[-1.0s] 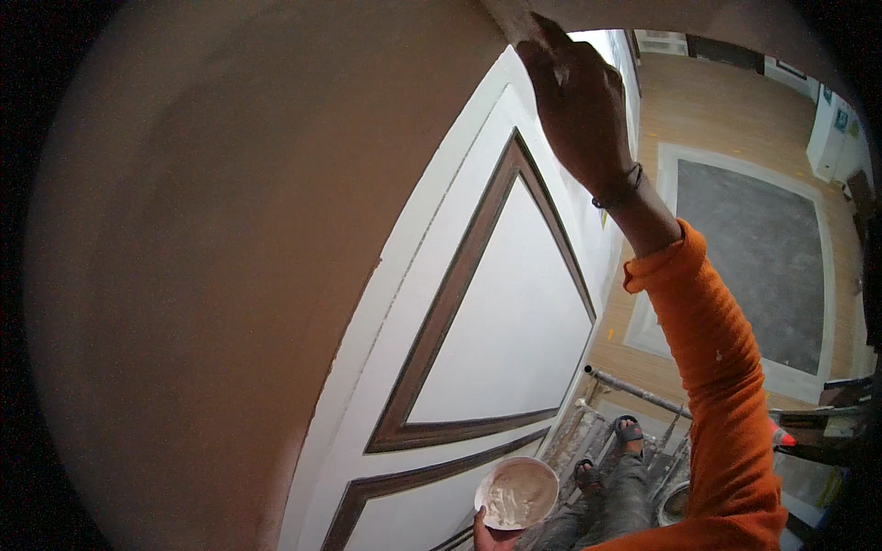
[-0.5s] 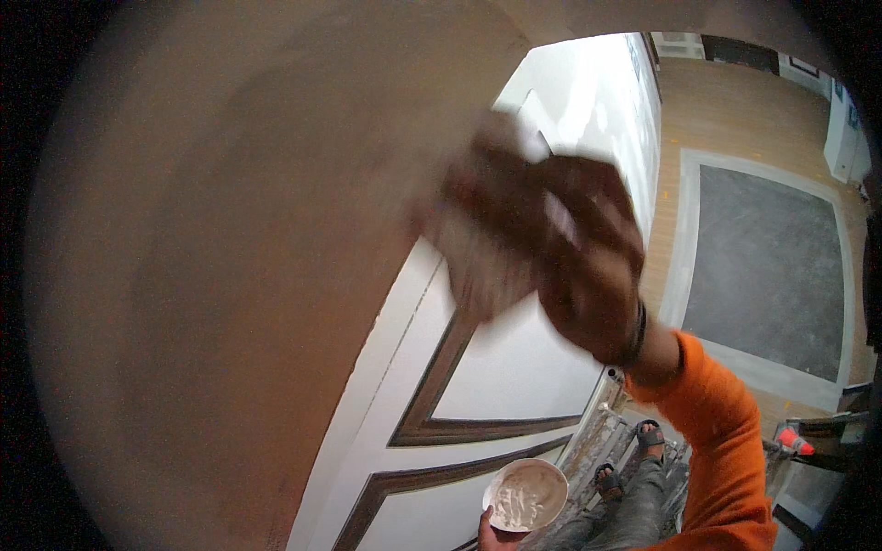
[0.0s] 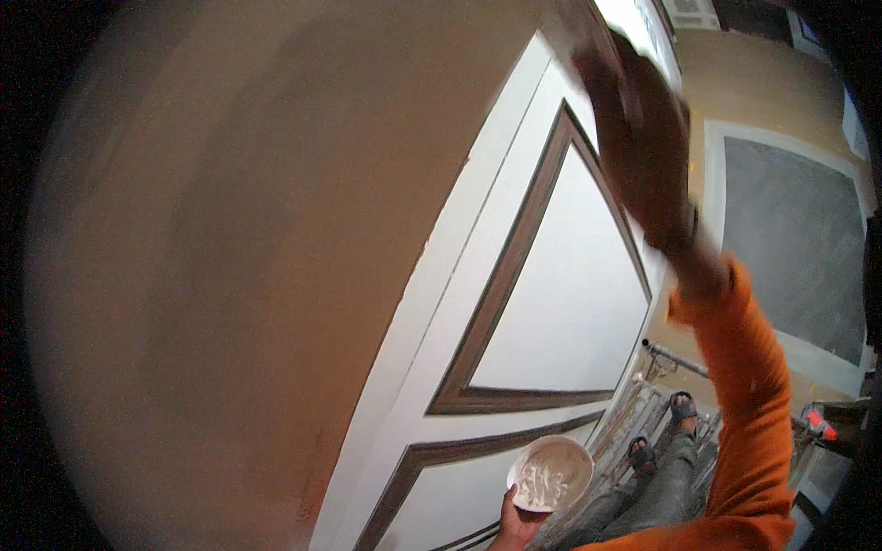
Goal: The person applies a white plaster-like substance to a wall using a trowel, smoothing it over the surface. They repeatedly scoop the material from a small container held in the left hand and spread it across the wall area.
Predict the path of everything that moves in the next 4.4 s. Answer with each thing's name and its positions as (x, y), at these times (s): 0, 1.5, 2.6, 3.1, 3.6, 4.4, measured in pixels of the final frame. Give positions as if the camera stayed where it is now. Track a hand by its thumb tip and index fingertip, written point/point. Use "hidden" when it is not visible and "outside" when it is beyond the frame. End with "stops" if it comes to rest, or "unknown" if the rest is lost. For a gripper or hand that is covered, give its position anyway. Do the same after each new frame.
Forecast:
white bowl of plaster: (550, 474) (540, 487) (522, 503) (473, 456) (522, 471) hidden
flat plaster-stained scraper blade: (573, 34) (325, 269) (368, 376) (439, 348) (634, 427) (643, 365)
left hand: (515, 486)/(534, 475) (497, 501)/(516, 491) (497, 505)/(511, 490) (464, 436)/(486, 434) (494, 467)/(509, 459) unknown
right hand: (579, 67)/(565, 43) (415, 341)/(357, 294) (379, 445)/(350, 416) (460, 380)/(443, 348) (635, 437)/(647, 429) (651, 369)/(659, 357)

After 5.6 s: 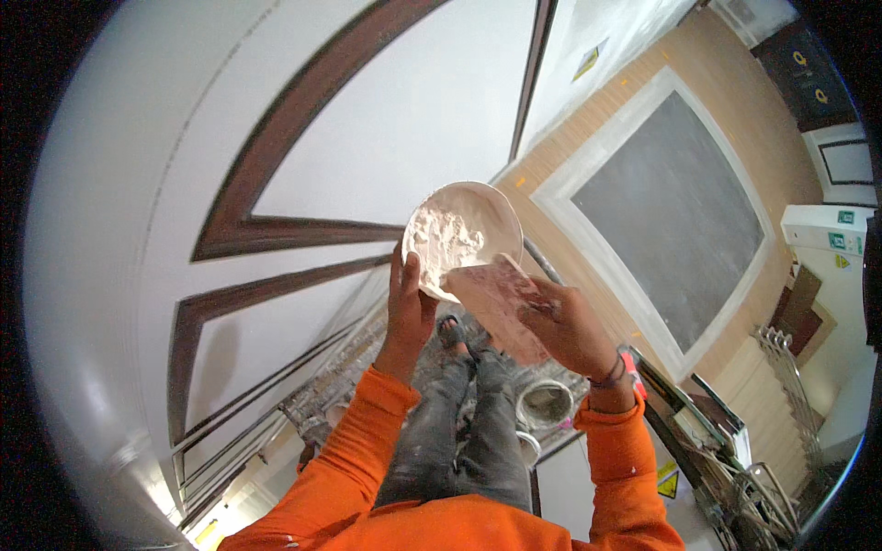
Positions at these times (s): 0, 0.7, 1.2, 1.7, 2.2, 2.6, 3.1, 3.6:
white bowl of plaster: (462, 237) (468, 153) (493, 47) (379, 154) (379, 239) (367, 243) (342, 275) (337, 279)
flat plaster-stained scraper blade: (502, 306) outside hidden hidden hidden hidden hidden hidden
left hand: (408, 253)/(416, 235) (399, 109)/(462, 89) (356, 103)/(410, 102) (325, 139)/(380, 133) (304, 225)/(355, 207) (295, 238)/(347, 220) (286, 258)/(335, 237) (275, 263)/(320, 243)
right hand: (518, 314)/(511, 289) (759, 47)/(721, 2) unknown

